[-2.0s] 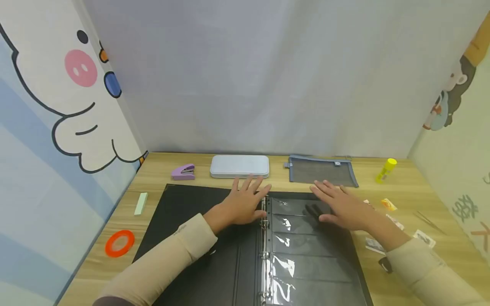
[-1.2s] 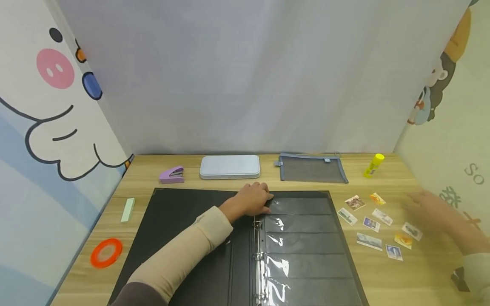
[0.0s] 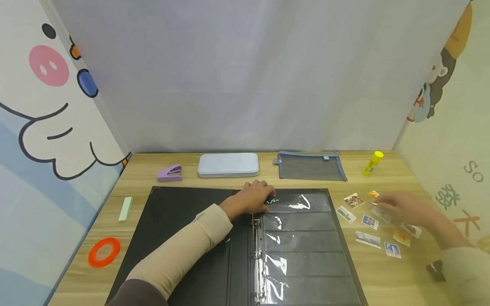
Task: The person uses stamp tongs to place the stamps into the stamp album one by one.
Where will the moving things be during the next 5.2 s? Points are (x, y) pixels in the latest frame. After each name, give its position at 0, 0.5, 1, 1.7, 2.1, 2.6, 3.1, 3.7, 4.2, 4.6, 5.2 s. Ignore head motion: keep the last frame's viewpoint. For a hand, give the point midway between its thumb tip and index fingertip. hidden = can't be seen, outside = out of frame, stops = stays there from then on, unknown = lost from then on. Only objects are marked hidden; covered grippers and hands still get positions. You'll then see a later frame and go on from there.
metal stamp tongs: (374, 203) (358, 207) (352, 196) (298, 180) (289, 194) (284, 199) (297, 182) (353, 189) (365, 198) (364, 190) (330, 172)
white and green stamp: (346, 214) (346, 214) (342, 201) (288, 183) (282, 202) (280, 207) stops
red-brown picture stamp: (354, 201) (354, 201) (354, 201) (354, 201) (354, 201) (354, 201) (354, 201) (354, 201) (353, 201) (350, 196) (317, 177)
right hand: (365, 201) (352, 207) (347, 194) (297, 178) (286, 190) (283, 193) (296, 180) (348, 187) (361, 195) (359, 188) (328, 171)

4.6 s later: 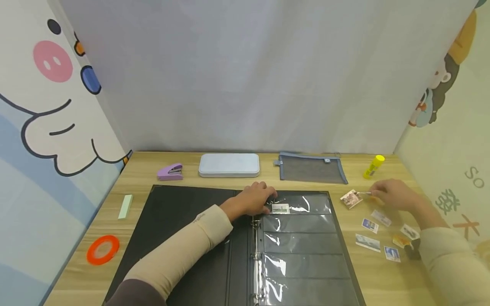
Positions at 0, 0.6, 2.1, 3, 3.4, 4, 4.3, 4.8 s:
metal stamp tongs: (364, 193) (331, 174) (306, 193) (342, 186) (375, 194) (391, 200) (386, 201) (385, 202)
red-brown picture stamp: (351, 199) (318, 179) (303, 206) stops
left hand: (269, 201) (269, 201) (269, 201) (272, 205) (271, 216) (272, 220) stops
right hand: (359, 191) (329, 174) (303, 188) (338, 184) (368, 192) (385, 198) (380, 200) (379, 200)

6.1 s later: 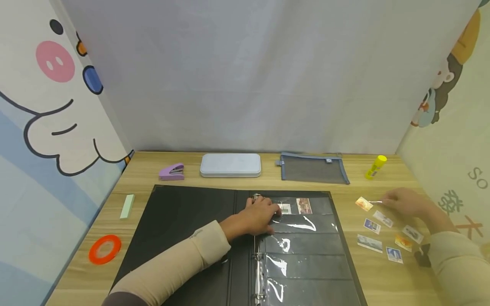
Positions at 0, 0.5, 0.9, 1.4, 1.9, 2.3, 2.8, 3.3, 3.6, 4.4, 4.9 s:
metal stamp tongs: (377, 201) (363, 194) (328, 191) (300, 200) (289, 215) (290, 215) (323, 201) (372, 209) (389, 213) (392, 211) (351, 196)
yellow-orange stamp: (364, 204) (350, 197) (316, 197) (289, 210) (285, 225) stops
pale pinkish-white stamp: (383, 218) (383, 218) (383, 218) (383, 218) (383, 218) (383, 218) (383, 218) (383, 218) (383, 218) (377, 214) (338, 200)
right hand: (370, 199) (356, 192) (325, 189) (297, 196) (288, 206) (288, 207) (321, 197) (367, 206) (383, 209) (384, 209) (347, 193)

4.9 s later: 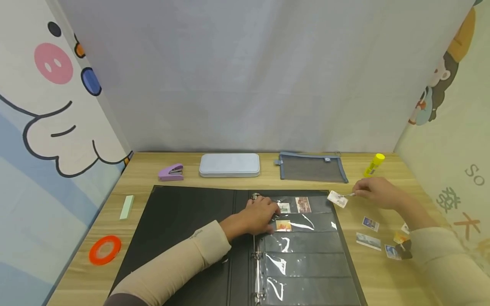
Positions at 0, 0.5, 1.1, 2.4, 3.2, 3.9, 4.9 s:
metal stamp tongs: (350, 195) (317, 199) (314, 212) (335, 202) (384, 215) (381, 215) (308, 217)
pale pinkish-white stamp: (337, 199) (307, 205) (308, 220) (310, 225) stops
purple stamp with white border: (371, 224) (371, 224) (371, 224) (371, 224) (371, 224) (368, 219) (299, 225)
left hand: (273, 218) (273, 218) (273, 218) (275, 219) (274, 237) stops
right hand: (345, 191) (316, 195) (312, 204) (331, 197) (378, 211) (373, 211) (305, 210)

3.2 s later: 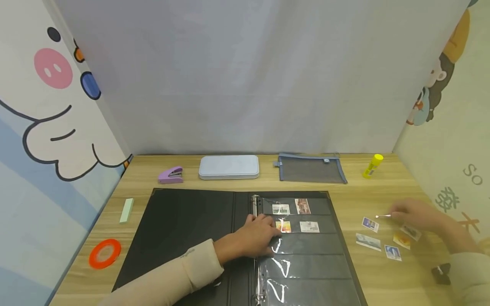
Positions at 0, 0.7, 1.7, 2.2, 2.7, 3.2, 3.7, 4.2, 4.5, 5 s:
metal stamp tongs: (384, 216) (380, 216) (308, 218) (295, 234) (295, 238) (314, 220) (366, 225) (384, 235) (378, 233) (341, 211)
purple stamp with white border: (370, 224) (368, 219) (298, 226) (288, 244) stops
long grey landscape stamp: (368, 242) (368, 242) (368, 242) (368, 242) (368, 242) (368, 242) (368, 242) (368, 242) (363, 240) (328, 218)
right hand: (377, 212) (372, 212) (305, 212) (292, 226) (294, 228) (314, 213) (360, 218) (380, 229) (372, 225) (338, 205)

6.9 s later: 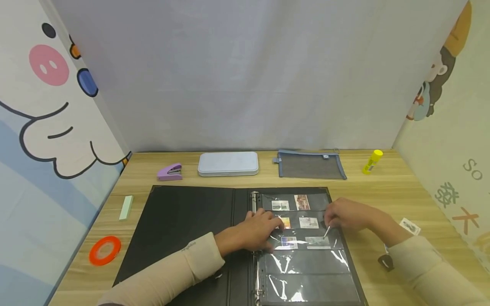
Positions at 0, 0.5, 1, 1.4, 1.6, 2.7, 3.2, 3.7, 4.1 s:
metal stamp tongs: (327, 231) (340, 214) (387, 228) (398, 237) (397, 238) (333, 219) (302, 231) (295, 246) (297, 251)
blue stamp with white border: (392, 248) (392, 248) (392, 248) (392, 248) (391, 247) (327, 227) (297, 242) (291, 260) (293, 265)
left hand: (274, 235) (275, 232) (273, 249) (273, 258) stops
right hand: (322, 221) (336, 209) (377, 221) (389, 229) (389, 231) (328, 213) (299, 224) (292, 237) (294, 241)

